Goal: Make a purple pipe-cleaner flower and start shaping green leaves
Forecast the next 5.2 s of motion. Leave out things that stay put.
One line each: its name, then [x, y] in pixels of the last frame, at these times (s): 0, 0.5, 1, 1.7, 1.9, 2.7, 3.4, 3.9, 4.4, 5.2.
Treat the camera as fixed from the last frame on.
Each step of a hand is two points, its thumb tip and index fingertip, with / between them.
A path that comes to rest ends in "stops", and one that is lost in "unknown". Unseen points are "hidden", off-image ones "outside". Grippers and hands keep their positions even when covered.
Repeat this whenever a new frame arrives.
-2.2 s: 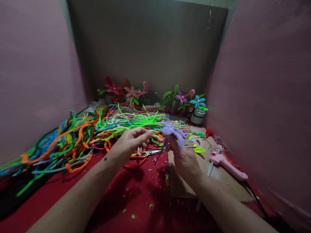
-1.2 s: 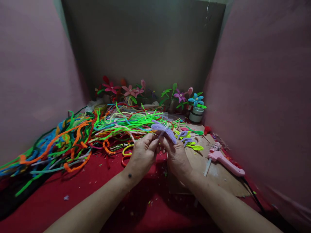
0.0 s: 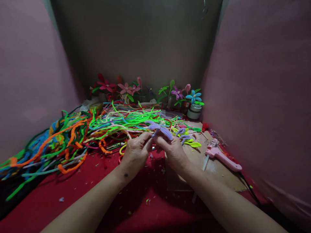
purple pipe-cleaner flower: [159, 130] [162, 130] [161, 129] [156, 129] [153, 130] [156, 133] [158, 133] [158, 133] [157, 133] [163, 124]
left hand: [154, 139]/[157, 142] [160, 139]/[158, 144] [157, 141]/[156, 146] [152, 138]/[152, 142] [151, 139]/[150, 143] [153, 147]/[151, 150] [148, 139]/[152, 143] [151, 136]/[144, 149] [154, 152]/[153, 156] [154, 138]/[153, 135]
right hand: [155, 138]/[154, 140] [161, 135]/[159, 139] [159, 134]/[156, 135] [151, 139]/[148, 135] [151, 140]/[149, 139] [153, 140]/[153, 140] [154, 139]/[155, 137] [157, 141]/[154, 139] [158, 140]/[153, 142] [159, 130]/[158, 128]

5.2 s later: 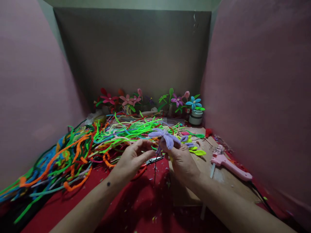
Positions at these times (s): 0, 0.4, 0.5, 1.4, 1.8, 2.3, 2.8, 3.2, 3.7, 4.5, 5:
purple pipe-cleaner flower: [164, 137] [164, 140] [161, 140] [158, 139] [161, 138] [159, 139] [162, 143] [160, 139] [161, 140] stops
left hand: [157, 151]/[156, 147] [159, 153]/[161, 153] [157, 151]/[160, 156] [158, 152]/[157, 153] [161, 154]/[160, 157] [158, 153]/[159, 159] [155, 158]/[158, 159] [158, 150]/[156, 158] [157, 150]/[158, 158] [155, 152]/[159, 155] [157, 154]/[156, 156]
right hand: [160, 142]/[159, 140] [160, 145]/[157, 138] [158, 147]/[156, 139] [159, 148]/[156, 150] [159, 147]/[158, 144] [157, 151]/[153, 151] [156, 150]/[154, 146] [157, 149]/[153, 148] [158, 147]/[156, 148] [159, 144]/[157, 145] [159, 146]/[154, 147]

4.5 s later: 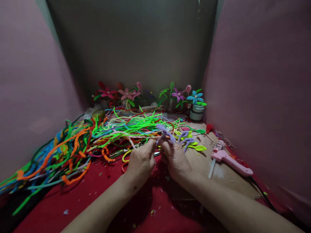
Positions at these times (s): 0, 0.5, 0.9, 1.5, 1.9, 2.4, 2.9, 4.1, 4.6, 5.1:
left hand: [155, 147]/[158, 150] [156, 148]/[156, 151] [156, 152]/[157, 155] [157, 146]/[157, 150] [156, 147]/[157, 157] [154, 151]/[158, 148] [158, 151]/[157, 157] [157, 152]/[155, 160] unknown
right hand: [159, 139]/[156, 139] [158, 141]/[154, 142] [159, 141]/[154, 142] [156, 145]/[152, 141] [157, 145]/[155, 146] [157, 144]/[156, 141] [162, 139]/[160, 139] [159, 143]/[161, 142] [166, 137]/[166, 137] [165, 137]/[166, 137]

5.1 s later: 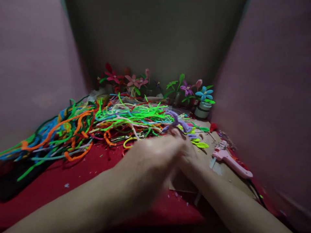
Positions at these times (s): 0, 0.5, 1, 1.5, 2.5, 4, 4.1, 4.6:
purple pipe-cleaner flower: [175, 121] [172, 125] [168, 123] [168, 123] [168, 124] [169, 122] [169, 122] [167, 120]
left hand: [173, 148]/[176, 142] [160, 136]/[163, 134] [160, 132]/[159, 139] [164, 132]/[160, 137] [162, 136]/[159, 143] [163, 135]/[162, 140] [163, 138]/[163, 138] [161, 132]/[158, 138]
right hand: [171, 128]/[172, 129] [165, 132]/[164, 130] [162, 132]/[160, 132] [163, 132]/[160, 129] [164, 133]/[164, 139] [164, 132]/[163, 128] [165, 131]/[163, 128] [163, 132]/[159, 129]

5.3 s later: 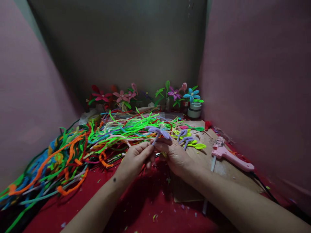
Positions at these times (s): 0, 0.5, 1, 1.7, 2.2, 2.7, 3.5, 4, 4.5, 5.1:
purple pipe-cleaner flower: [159, 133] [158, 137] [158, 135] [155, 138] [156, 139] [160, 132] stops
left hand: [157, 147]/[156, 156] [159, 153]/[158, 159] [149, 144]/[150, 140] [157, 152]/[155, 156] [137, 136]/[134, 149] [150, 142]/[147, 139] [156, 147]/[154, 153] [156, 153]/[157, 153] [154, 145]/[153, 152] [155, 151]/[156, 153]
right hand: [155, 143]/[152, 142] [155, 147]/[160, 141] [158, 143]/[158, 140] [156, 146]/[154, 150] [156, 146]/[154, 153] [156, 142]/[155, 137] [154, 144]/[153, 145] [155, 143]/[158, 146] [155, 143]/[152, 146] [155, 145]/[155, 140]

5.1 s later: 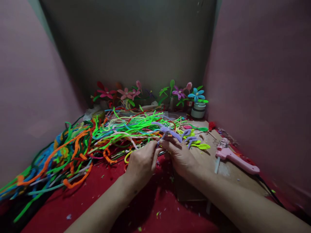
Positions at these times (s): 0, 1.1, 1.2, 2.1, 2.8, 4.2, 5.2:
right hand: [161, 143]/[161, 138] [161, 143]/[160, 140] [160, 143]/[159, 141] [161, 143]/[159, 140] [160, 143]/[158, 143] [160, 144]/[158, 146] [160, 146]/[156, 142]

